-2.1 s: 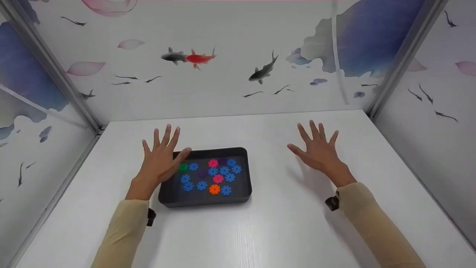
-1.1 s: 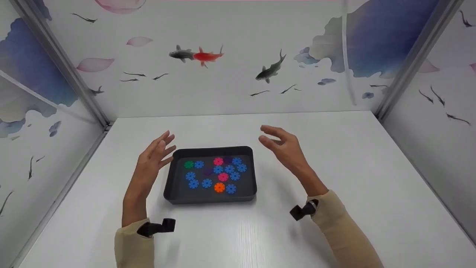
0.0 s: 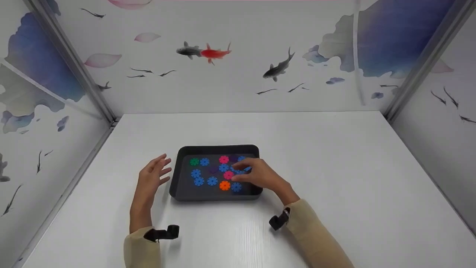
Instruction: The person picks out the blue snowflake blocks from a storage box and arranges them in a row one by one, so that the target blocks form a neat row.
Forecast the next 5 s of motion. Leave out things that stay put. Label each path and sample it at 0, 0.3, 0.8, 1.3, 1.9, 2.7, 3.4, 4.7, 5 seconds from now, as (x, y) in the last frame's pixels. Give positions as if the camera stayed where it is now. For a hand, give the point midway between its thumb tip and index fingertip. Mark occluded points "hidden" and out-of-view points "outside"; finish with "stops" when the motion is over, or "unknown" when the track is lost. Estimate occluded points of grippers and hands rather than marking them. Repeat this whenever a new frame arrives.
blue snowflake block: (237, 187) (237, 187) (237, 187) (236, 187) (235, 187) (235, 186) (240, 174) (271, 161) (278, 164)
left hand: (169, 157) (172, 161) (178, 170) (178, 174) stops
right hand: (236, 173) (235, 180) (236, 187) (238, 187) (238, 188) (239, 187) (242, 176) (273, 163) (280, 165)

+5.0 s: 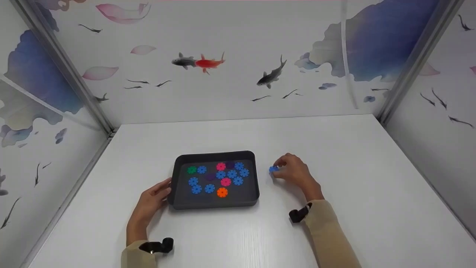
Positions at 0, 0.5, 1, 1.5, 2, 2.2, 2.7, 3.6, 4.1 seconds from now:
right hand: (276, 171) (275, 174) (269, 165) (250, 164) (238, 171) (236, 173) (239, 178) (240, 181) (241, 183)

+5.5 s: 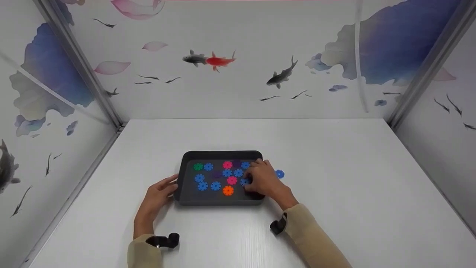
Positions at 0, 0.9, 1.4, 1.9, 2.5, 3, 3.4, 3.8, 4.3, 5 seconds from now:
blue snowflake block: (244, 182) (248, 177) (253, 168) (274, 164) (289, 170) (289, 174) stops
right hand: (247, 183) (247, 178) (258, 169) (276, 166) (291, 172) (292, 174) (284, 171) (269, 167) (256, 169) (254, 168)

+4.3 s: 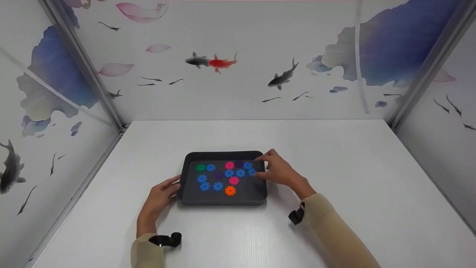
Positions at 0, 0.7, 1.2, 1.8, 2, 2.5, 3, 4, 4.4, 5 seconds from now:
blue snowflake block: (252, 171) (252, 171) (252, 172) (253, 174) (253, 174) (254, 173) (256, 171) (275, 159) (291, 160) (302, 166)
right hand: (258, 170) (256, 168) (255, 173) (256, 174) (257, 175) (258, 175) (259, 172) (278, 161) (293, 162) (305, 167)

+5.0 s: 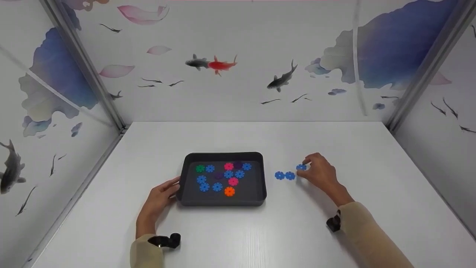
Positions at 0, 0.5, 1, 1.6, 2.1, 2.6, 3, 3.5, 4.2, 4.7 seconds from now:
right hand: (304, 168) (303, 174) (301, 175) (275, 162) (260, 160) (253, 165) (249, 166) stops

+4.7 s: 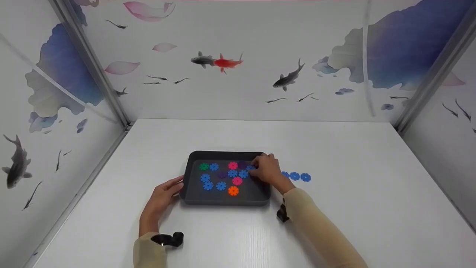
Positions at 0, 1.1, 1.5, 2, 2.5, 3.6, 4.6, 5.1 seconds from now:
blue snowflake block: (251, 168) (252, 165) (255, 161) (269, 158) (291, 160) (314, 172) (316, 176) (316, 177)
right hand: (254, 169) (255, 166) (258, 162) (272, 159) (293, 162) (315, 173) (315, 175) (293, 166)

